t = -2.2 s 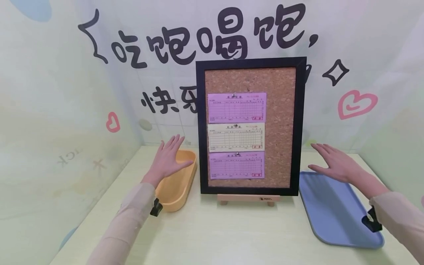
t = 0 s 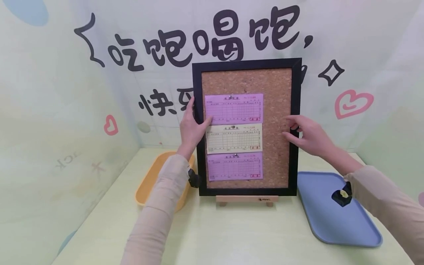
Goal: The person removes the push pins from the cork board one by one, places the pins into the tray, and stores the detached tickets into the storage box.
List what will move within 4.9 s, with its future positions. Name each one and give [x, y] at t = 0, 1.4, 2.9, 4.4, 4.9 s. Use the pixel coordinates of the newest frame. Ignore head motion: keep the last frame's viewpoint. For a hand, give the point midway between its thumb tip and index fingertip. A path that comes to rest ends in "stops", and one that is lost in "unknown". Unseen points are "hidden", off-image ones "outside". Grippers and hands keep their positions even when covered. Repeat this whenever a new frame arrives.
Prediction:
right hand: [279, 128] [236, 107] [227, 96] stops

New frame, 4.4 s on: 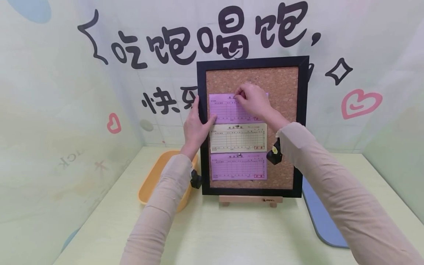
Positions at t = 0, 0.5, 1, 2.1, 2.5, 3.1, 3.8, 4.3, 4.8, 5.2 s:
metal push pin: [235, 96] [236, 97] [245, 109] hidden hidden hidden hidden hidden hidden hidden
right hand: [230, 96] [231, 98] [240, 111] [244, 114] stops

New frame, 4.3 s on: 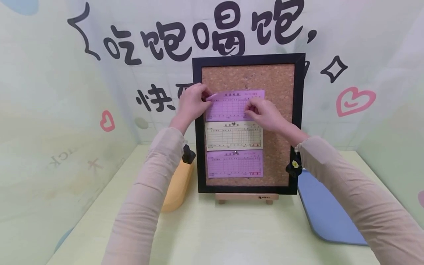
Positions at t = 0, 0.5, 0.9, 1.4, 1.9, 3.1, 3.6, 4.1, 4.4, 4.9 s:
purple paper ticket: [235, 106] [235, 106] [235, 106] [236, 106] [236, 106] [212, 104] [201, 107] [186, 118] [174, 127] [163, 139]
metal push pin: hidden hidden hidden hidden hidden [259, 131] [267, 138] [270, 147] [270, 156] [280, 169]
left hand: [205, 98] [204, 98] [205, 96] [207, 94] [207, 93] [180, 92] [166, 100] [150, 114] [138, 124] [127, 140]
right hand: [240, 112] [239, 113] [239, 113] [241, 113] [242, 116] [253, 131] [262, 140] [264, 148] [265, 157] [275, 171]

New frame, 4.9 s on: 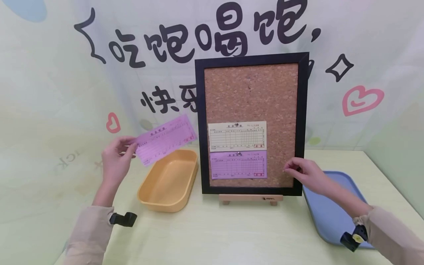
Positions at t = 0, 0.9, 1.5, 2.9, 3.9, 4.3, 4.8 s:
purple paper ticket: [166, 140] [166, 162] [168, 169] [175, 178] [173, 185] [174, 184] [176, 183]
metal push pin: [284, 169] [298, 183] [307, 187] [311, 195] [320, 201] [322, 206] [321, 206]
left hand: [131, 141] [134, 165] [138, 171] [154, 183] [158, 193] [160, 192] [163, 193]
right hand: [278, 171] [292, 183] [302, 188] [305, 195] [314, 202] [316, 207] [315, 207]

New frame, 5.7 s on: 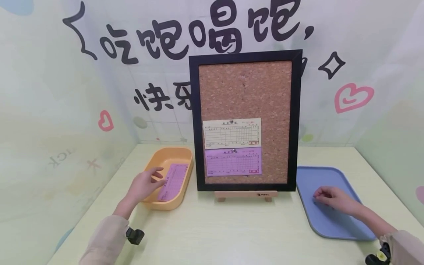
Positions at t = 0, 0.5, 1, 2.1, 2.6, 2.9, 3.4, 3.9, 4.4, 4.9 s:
left hand: [159, 175] [184, 155] [196, 135] [198, 131] stops
right hand: [308, 198] [299, 194] [291, 189] [258, 163] [243, 147] [237, 140] [229, 129] [226, 125] stops

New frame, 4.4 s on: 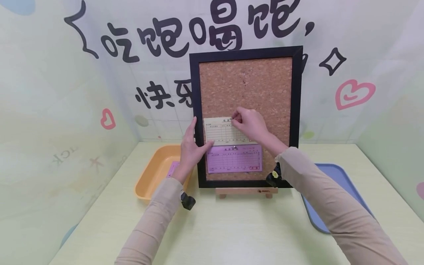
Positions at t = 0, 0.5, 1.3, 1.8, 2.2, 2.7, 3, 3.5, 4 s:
metal push pin: [233, 119] [232, 118] [233, 119] [235, 121] [239, 124] [243, 127] stops
right hand: [227, 119] [226, 120] [227, 120] [228, 122] [233, 126] [237, 129] stops

